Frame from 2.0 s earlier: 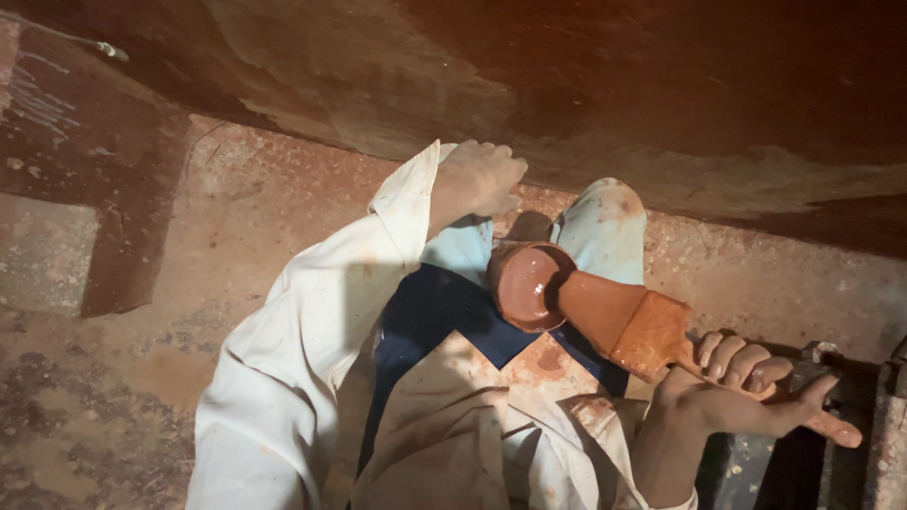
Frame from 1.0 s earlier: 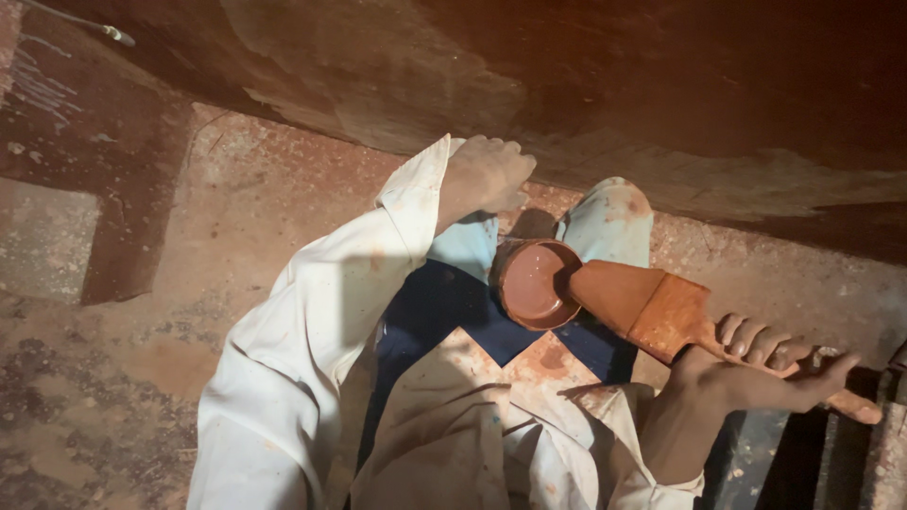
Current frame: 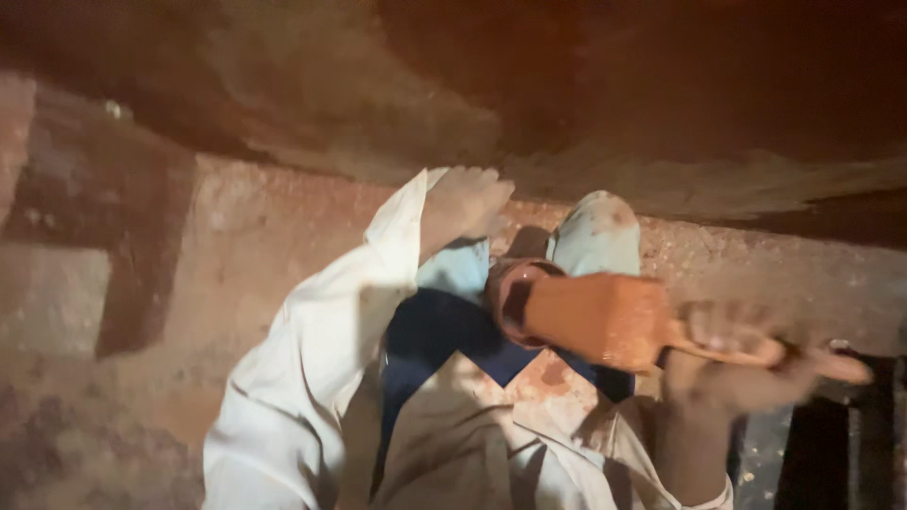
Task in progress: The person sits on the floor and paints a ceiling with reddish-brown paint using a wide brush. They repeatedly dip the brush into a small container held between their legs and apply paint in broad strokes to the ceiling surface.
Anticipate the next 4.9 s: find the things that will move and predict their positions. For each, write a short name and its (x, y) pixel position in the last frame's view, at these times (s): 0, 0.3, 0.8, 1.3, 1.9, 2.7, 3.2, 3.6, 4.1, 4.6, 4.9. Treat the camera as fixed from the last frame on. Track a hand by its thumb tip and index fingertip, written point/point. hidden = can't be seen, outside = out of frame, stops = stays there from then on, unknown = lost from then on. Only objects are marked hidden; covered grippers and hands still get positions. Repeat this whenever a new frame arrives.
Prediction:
wide orange paint brush: (659, 329) (647, 337) (649, 349) (620, 363) (739, 78) (894, 78) (745, 187) (806, 105) (894, 123) (783, 234) (755, 201)
left hand: (502, 226)/(497, 201) (508, 230)/(500, 203) (506, 227)/(497, 200) (504, 227)/(496, 201) (499, 98)/(476, 39) (506, 104)/(492, 65) (507, 102)/(494, 76) (505, 100)/(492, 79) (506, 102)/(493, 86) (511, 109)/(500, 84) (513, 112)/(501, 89)
right hand: (830, 369)/(765, 357) (751, 325)/(724, 325) (718, 362)/(719, 352) (630, 389)/(657, 373) (732, 136)/(779, 96) (879, 140)/outside (752, 237)/(788, 193) (793, 157)/(844, 106) (872, 169)/outside (747, 269)/(778, 268) (728, 238)/(746, 244)

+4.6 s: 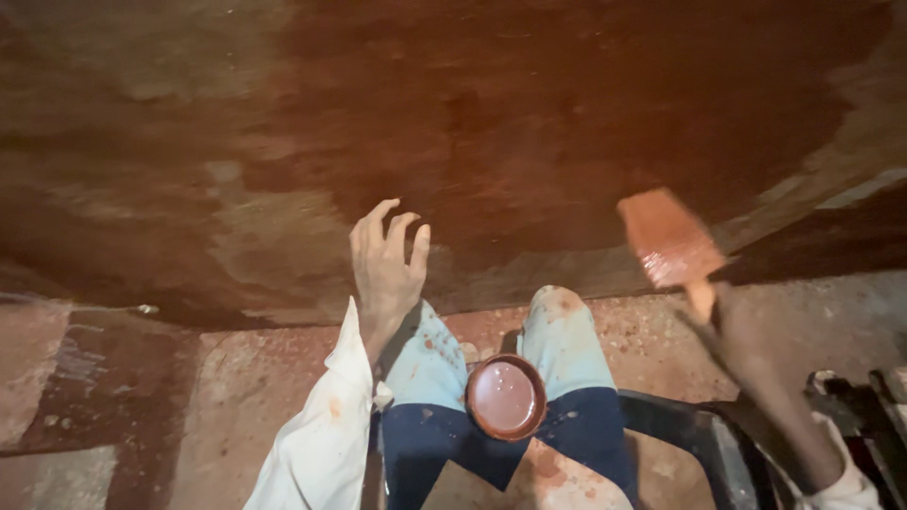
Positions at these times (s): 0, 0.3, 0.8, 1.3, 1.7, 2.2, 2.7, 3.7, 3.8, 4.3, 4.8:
wide orange paint brush: (689, 273) (646, 254) (742, 139) (684, 225) (560, 292) (555, 237) (611, 125) (523, 265) (515, 289) (518, 174) (457, 265)
left hand: (424, 232)/(412, 216) (425, 234)/(414, 220) (428, 235)/(416, 222) (428, 239)/(416, 222) (428, 238)/(415, 223) (424, 237)/(415, 223) (428, 238)/(416, 222) (441, 233)/(408, 186) (442, 234)/(409, 183) (433, 231)/(403, 177) (392, 213)/(358, 170)
right hand: (672, 310)/(698, 302) (635, 288)/(656, 289) (704, 174)/(728, 182) (651, 269)/(675, 271) (545, 332)/(568, 316) (533, 277)/(556, 268) (565, 183)/(591, 166) (502, 299)/(518, 287) (503, 325)/(509, 307) (502, 231)/(505, 196) (438, 293)/(443, 286)

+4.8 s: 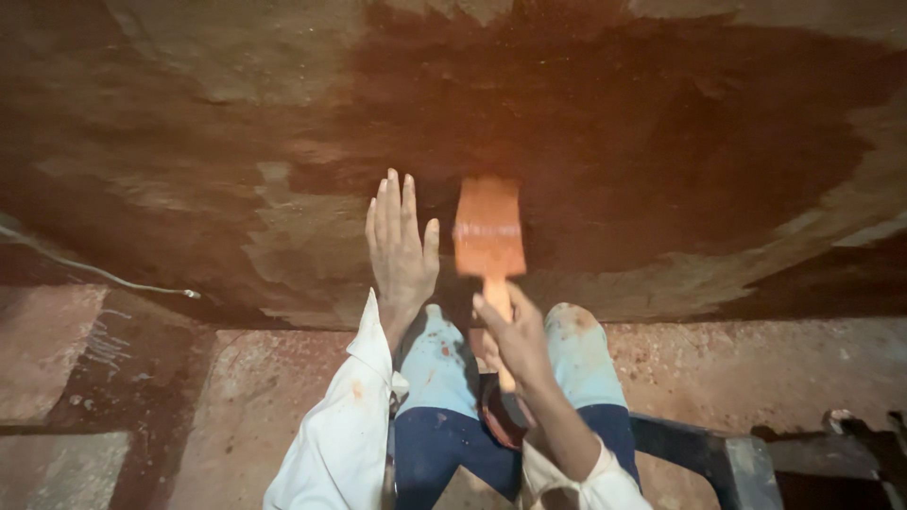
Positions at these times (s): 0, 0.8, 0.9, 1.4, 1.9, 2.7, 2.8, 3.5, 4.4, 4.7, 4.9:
wide orange paint brush: (492, 272) (727, 264) (744, 269) (522, 279) (701, 271) (603, 234) (722, 220) (561, 220) (505, 215) (624, 229) (752, 250)
left hand: (434, 220)/(406, 178) (461, 236)/(417, 188) (463, 238)/(417, 191) (459, 240)/(417, 196) (456, 236)/(410, 191) (483, 209)/(443, 153) (487, 202)/(447, 145) (443, 167)/(376, 113) (422, 179)/(355, 127) (446, 217)/(395, 173) (460, 232)/(417, 186)
right hand: (473, 297)/(476, 292) (678, 316)/(727, 273) (690, 312)/(743, 275) (535, 347)/(534, 304) (657, 301)/(705, 269) (602, 312)/(603, 247) (687, 287)/(712, 228) (583, 314)/(569, 228) (531, 312)/(516, 220) (611, 294)/(613, 243) (714, 299)/(752, 257)

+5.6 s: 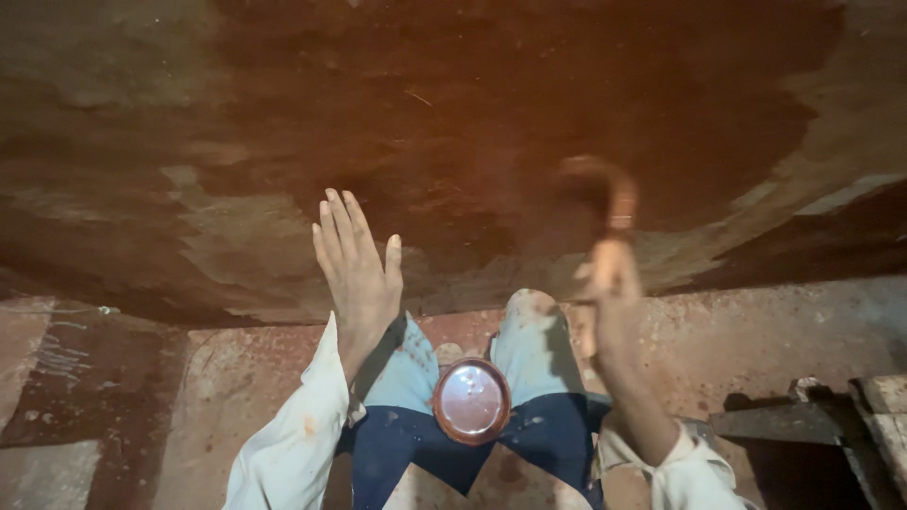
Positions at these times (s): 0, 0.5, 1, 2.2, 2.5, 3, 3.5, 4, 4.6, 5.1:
wide orange paint brush: (614, 238) (543, 269) (653, 248) (680, 227) (543, 278) (720, 260) (515, 261) (641, 243) (505, 302) (474, 189)
right hand: (592, 286)/(608, 244) (532, 311)/(521, 303) (634, 277)/(623, 267) (668, 262)/(669, 234) (577, 328)/(557, 268) (695, 282)/(710, 258) (532, 325)/(515, 276) (617, 288)/(627, 249) (522, 331)/(506, 324) (486, 227)/(465, 235)

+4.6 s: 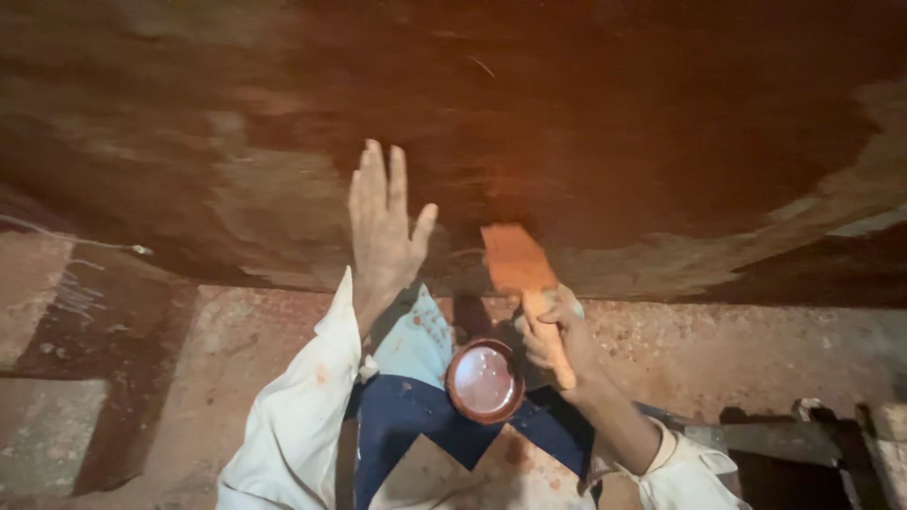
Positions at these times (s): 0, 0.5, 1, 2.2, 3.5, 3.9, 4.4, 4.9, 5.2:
wide orange paint brush: (529, 288) (534, 163) (454, 274) (583, 243) (553, 266) (675, 276) (528, 300) (722, 134) (581, 211)
left hand: (432, 208)/(391, 149) (423, 208)/(395, 143) (389, 184)/(348, 124) (397, 195)/(368, 140) (447, 218)/(409, 162) stops
right hand: (543, 317)/(526, 309) (542, 203)/(517, 209) (453, 276)/(442, 281) (551, 285)/(581, 245) (551, 325)/(557, 270) (642, 291)/(664, 266) (531, 315)/(527, 326) (723, 221)/(678, 186) (586, 262)/(572, 250)

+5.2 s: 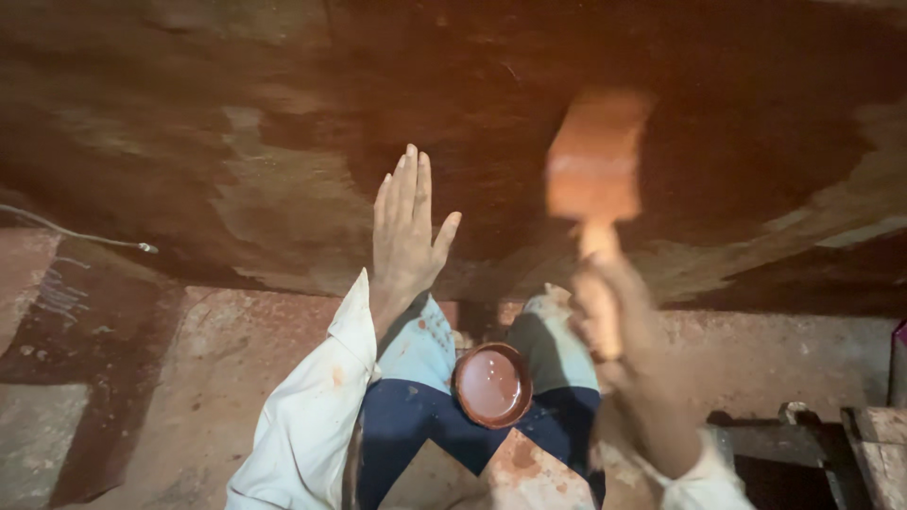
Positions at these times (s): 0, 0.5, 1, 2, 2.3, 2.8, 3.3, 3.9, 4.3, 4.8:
wide orange paint brush: (595, 213) (563, 214) (507, 250) (610, 255) (614, 255) (658, 265) (545, 266) (711, 281) (552, 265) (716, 277)
left hand: (456, 215)/(421, 155) (455, 213)/(420, 153) (449, 208)/(412, 151) (456, 215)/(423, 157) (473, 234)/(451, 177) (522, 332)/(514, 320) (521, 346)/(516, 340) (502, 263)/(496, 226) (467, 219)/(425, 162) (468, 216)/(428, 160)
right hand: (600, 262)/(584, 251) (571, 253)/(552, 242) (513, 283)/(510, 284) (591, 316)/(608, 272) (596, 313)/(617, 268) (624, 301)/(660, 273) (531, 330)/(552, 280) (668, 290)/(681, 280) (545, 326)/(565, 267) (674, 298)/(710, 271)

